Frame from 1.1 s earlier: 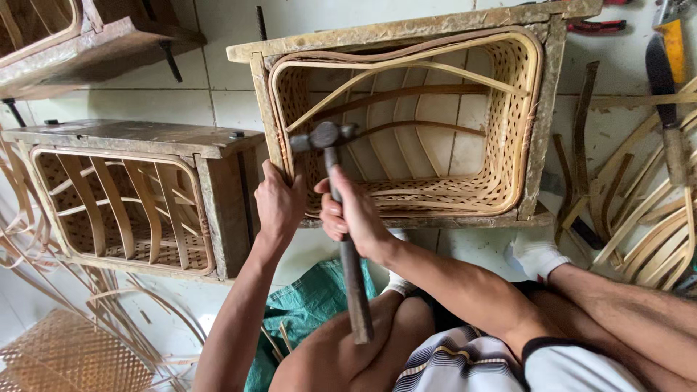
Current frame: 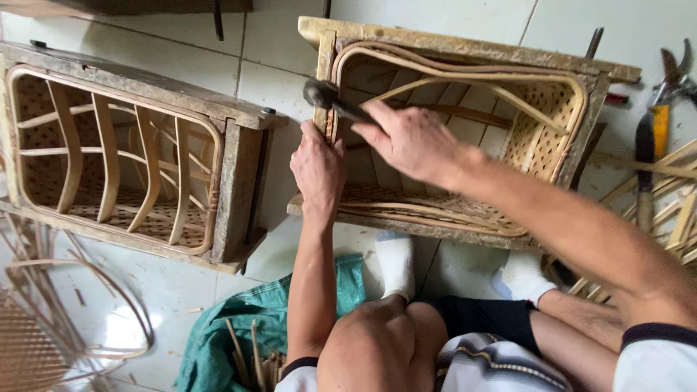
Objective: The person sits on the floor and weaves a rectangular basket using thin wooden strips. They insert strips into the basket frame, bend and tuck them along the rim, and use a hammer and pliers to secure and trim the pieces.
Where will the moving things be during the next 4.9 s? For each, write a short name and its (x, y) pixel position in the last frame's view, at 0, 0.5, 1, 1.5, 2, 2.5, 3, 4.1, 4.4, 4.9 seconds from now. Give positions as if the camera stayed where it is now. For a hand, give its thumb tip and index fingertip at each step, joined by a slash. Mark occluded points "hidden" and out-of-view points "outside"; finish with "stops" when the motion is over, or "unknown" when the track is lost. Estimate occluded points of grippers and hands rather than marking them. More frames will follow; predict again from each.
hammer: (354, 112) (373, 49) (435, 161) (495, 198) (667, 257) (635, 250) stops
red-handled pliers: (615, 98) (615, 98) (615, 98) (615, 98) (615, 98) (615, 98) (657, 66) (362, 201) (389, 191) (678, 214)
woven basket in wooden mold: (455, 139) (450, 145) (451, 141) (444, 149) (427, 152) (445, 148) (445, 148) (450, 128) (454, 130) (401, 156)
left hand: (340, 141)/(318, 136) (337, 141)/(315, 136) (330, 178)/(308, 150) (293, 207)/(289, 198) (359, 214)/(336, 221) (337, 239)/(334, 239) (322, 225)/(321, 239) (353, 206)/(351, 223) (349, 209)/(345, 231) (319, 182)/(298, 177)
right hand: (359, 129)/(366, 125) (380, 71)/(390, 88) (417, 161)/(397, 164) (470, 214)/(459, 197) (601, 259)/(620, 243) (598, 179)/(606, 162) (627, 94)/(639, 90) (411, 214)/(413, 201) (439, 209)/(433, 191) (626, 238)/(596, 213)

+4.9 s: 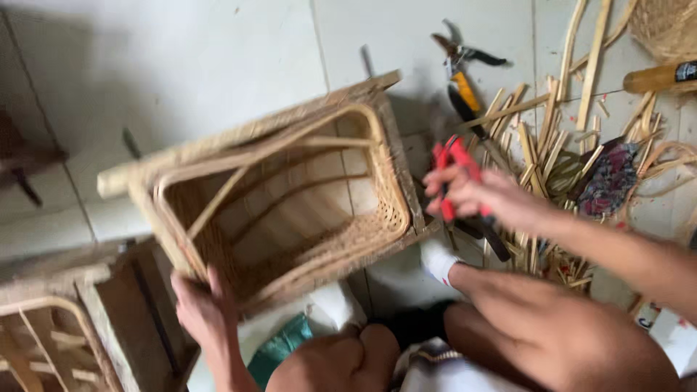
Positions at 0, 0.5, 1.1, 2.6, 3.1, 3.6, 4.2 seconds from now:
hammer: (475, 218) (475, 218) (475, 218) (460, 190) (476, 177) (419, 154) (403, 106)
red-handled pliers: (452, 163) (407, 186) (416, 168) (409, 123) stops
woven basket in wooden mold: (278, 201) (274, 217) (281, 217) (278, 207) stops
left hand: (211, 265)/(192, 270) (318, 144)/(277, 111) (296, 158)/(247, 145) (387, 181)/(375, 181) (395, 187)/(381, 189) (395, 185)/(380, 187) (392, 180)/(377, 182)
right hand: (450, 189)/(431, 177) (413, 209)/(400, 212) (434, 190)/(435, 150) (445, 191)/(455, 170) (466, 183)/(461, 173) (418, 166)/(405, 145) (395, 116)/(390, 112)

